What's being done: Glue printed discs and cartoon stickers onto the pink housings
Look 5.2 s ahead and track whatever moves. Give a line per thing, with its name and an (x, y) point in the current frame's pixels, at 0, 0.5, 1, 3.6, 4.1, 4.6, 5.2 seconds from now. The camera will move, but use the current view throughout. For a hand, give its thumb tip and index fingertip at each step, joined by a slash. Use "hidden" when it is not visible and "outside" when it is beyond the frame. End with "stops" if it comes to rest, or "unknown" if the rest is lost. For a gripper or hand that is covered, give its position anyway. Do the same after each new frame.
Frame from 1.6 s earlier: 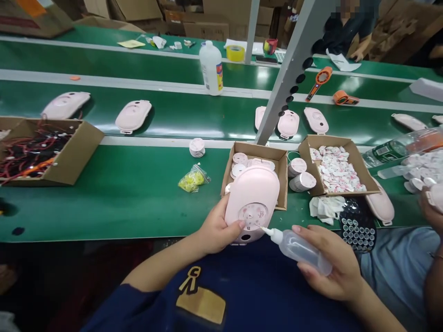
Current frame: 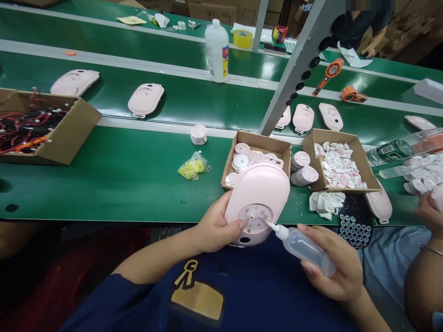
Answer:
pink plastic housing: (257, 204) (258, 203) (262, 203) (237, 189) (229, 198) (236, 203) (267, 212)
clear glue squeeze bottle: (306, 249) (308, 255) (309, 257) (293, 190) stops
left hand: (250, 224)/(250, 192) (247, 226)/(251, 191) (245, 230)/(258, 193) (230, 194)/(216, 179) (222, 205)/(209, 190) (227, 206)/(217, 187) (262, 221)/(263, 190)
right hand: (306, 259)/(299, 229) (307, 264)/(300, 232) (311, 262)/(300, 233) (379, 234)/(393, 222) (340, 240)/(344, 229) (331, 155)/(337, 163) (281, 229)/(266, 222)

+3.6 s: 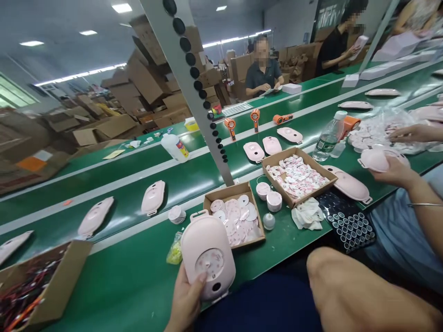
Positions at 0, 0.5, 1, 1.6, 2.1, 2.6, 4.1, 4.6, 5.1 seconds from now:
pink plastic housing: (208, 256) (205, 270) (207, 282) (220, 273) (220, 273) (224, 260) (164, 191) (177, 192) (177, 192)
pink plastic housing: (153, 196) (153, 196) (153, 196) (153, 196) (153, 196) (153, 196) (153, 196) (172, 180) (185, 200)
white cartoon sticker: hidden hidden hidden (224, 270) (226, 265) (233, 269) hidden hidden hidden
left hand: (203, 265)/(196, 253) (201, 281)/(193, 268) (205, 279)/(200, 260) (222, 283)/(228, 245) (220, 282)/(223, 247) (226, 283)/(223, 240) (193, 166)/(191, 165) (155, 174)/(152, 174) unknown
right hand: (323, 235)/(317, 221) (301, 258)/(297, 246) (281, 174)/(289, 178) (239, 281)/(226, 281) (245, 290)/(226, 280) (238, 270)/(239, 223) unknown

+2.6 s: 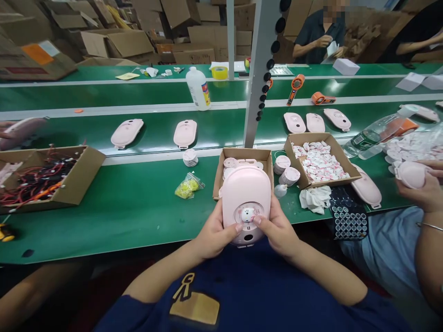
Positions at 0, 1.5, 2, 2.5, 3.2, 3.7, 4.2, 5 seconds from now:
pink plastic housing: (246, 204) (206, 116) (219, 123) stops
pink plastic housing: (185, 133) (185, 133) (184, 116) (194, 142) (213, 191) (227, 203) (229, 199) (233, 188)
pink printed disc: hidden hidden hidden hidden (232, 165) (227, 204) (231, 201) (234, 204)
left hand: (242, 223)/(239, 190) (220, 113)/(216, 112) (179, 107)/(174, 106) unknown

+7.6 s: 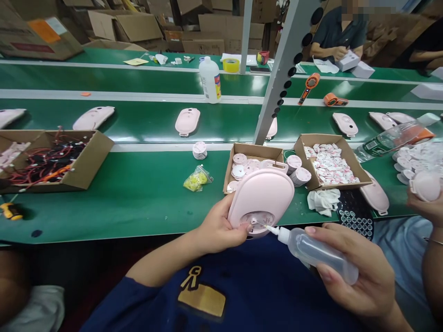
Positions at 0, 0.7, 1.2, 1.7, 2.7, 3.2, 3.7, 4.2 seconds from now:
pink plastic housing: (261, 201) (265, 203) (224, 184) (228, 184) (256, 203) (255, 206) (256, 205) (256, 203)
clear glue squeeze bottle: (319, 254) (319, 255) (295, 197) (293, 191) stops
pink printed disc: (258, 221) (261, 223) (220, 190) (221, 189) (258, 206) (257, 211) (258, 215) (256, 215)
left hand: (251, 227)/(254, 192) (256, 227)/(256, 192) (228, 194)/(214, 178) (230, 192)/(216, 175) (253, 218)/(252, 189) (252, 224)/(252, 192) stops
right hand: (322, 255)/(309, 234) (321, 260)/(308, 237) (292, 203)/(295, 193) (337, 175)/(331, 174) (262, 210)/(258, 205) (263, 216)/(258, 210) (264, 219)/(287, 176) (263, 219)/(287, 177)

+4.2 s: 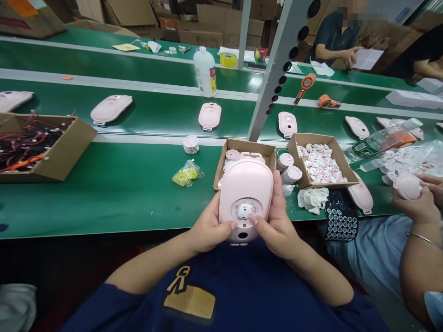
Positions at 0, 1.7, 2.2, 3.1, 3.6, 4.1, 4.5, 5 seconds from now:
pink plastic housing: (246, 199) (242, 110) stops
pink plastic housing: (210, 115) hidden hidden (261, 175) (238, 168) (241, 171) (187, 166) (183, 167)
clear glue squeeze bottle: (284, 189) (284, 189) (284, 189) (284, 189) (285, 190) (296, 197) (291, 193) (289, 186)
right hand: (251, 215)/(277, 174) (253, 196)/(265, 211) (254, 209)/(258, 210) (262, 210)/(251, 184) (277, 196)/(284, 187) (290, 211)/(297, 188) (282, 199)/(294, 189) (234, 183)/(222, 185)

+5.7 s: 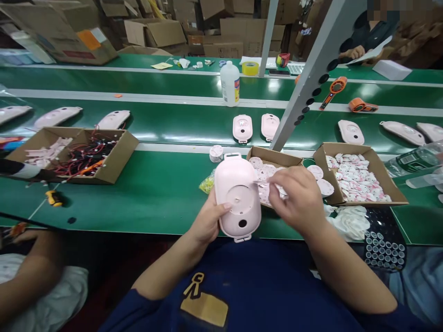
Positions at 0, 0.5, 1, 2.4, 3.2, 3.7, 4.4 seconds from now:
pink plastic housing: (237, 197) (254, 205) (262, 207) (257, 197) (268, 203) (275, 210) (283, 213)
clear glue squeeze bottle: (330, 210) (330, 210) (330, 210) (323, 210) (379, 258) (336, 263) (334, 264)
pink printed disc: (264, 184) (258, 209) (264, 216) (257, 192) (271, 218) (277, 229) (283, 236)
left hand: (232, 202)/(228, 179) (251, 213)/(249, 188) (258, 216)/(249, 189) (264, 193)/(249, 170) (270, 217)/(258, 188) (270, 226)/(266, 191) (270, 234)/(275, 197)
right hand: (266, 187)/(260, 185) (261, 237)/(248, 217) (274, 226)/(291, 188) (310, 211)/(322, 198) (355, 256)/(368, 227) (330, 265)/(321, 246) (333, 265)/(321, 246)

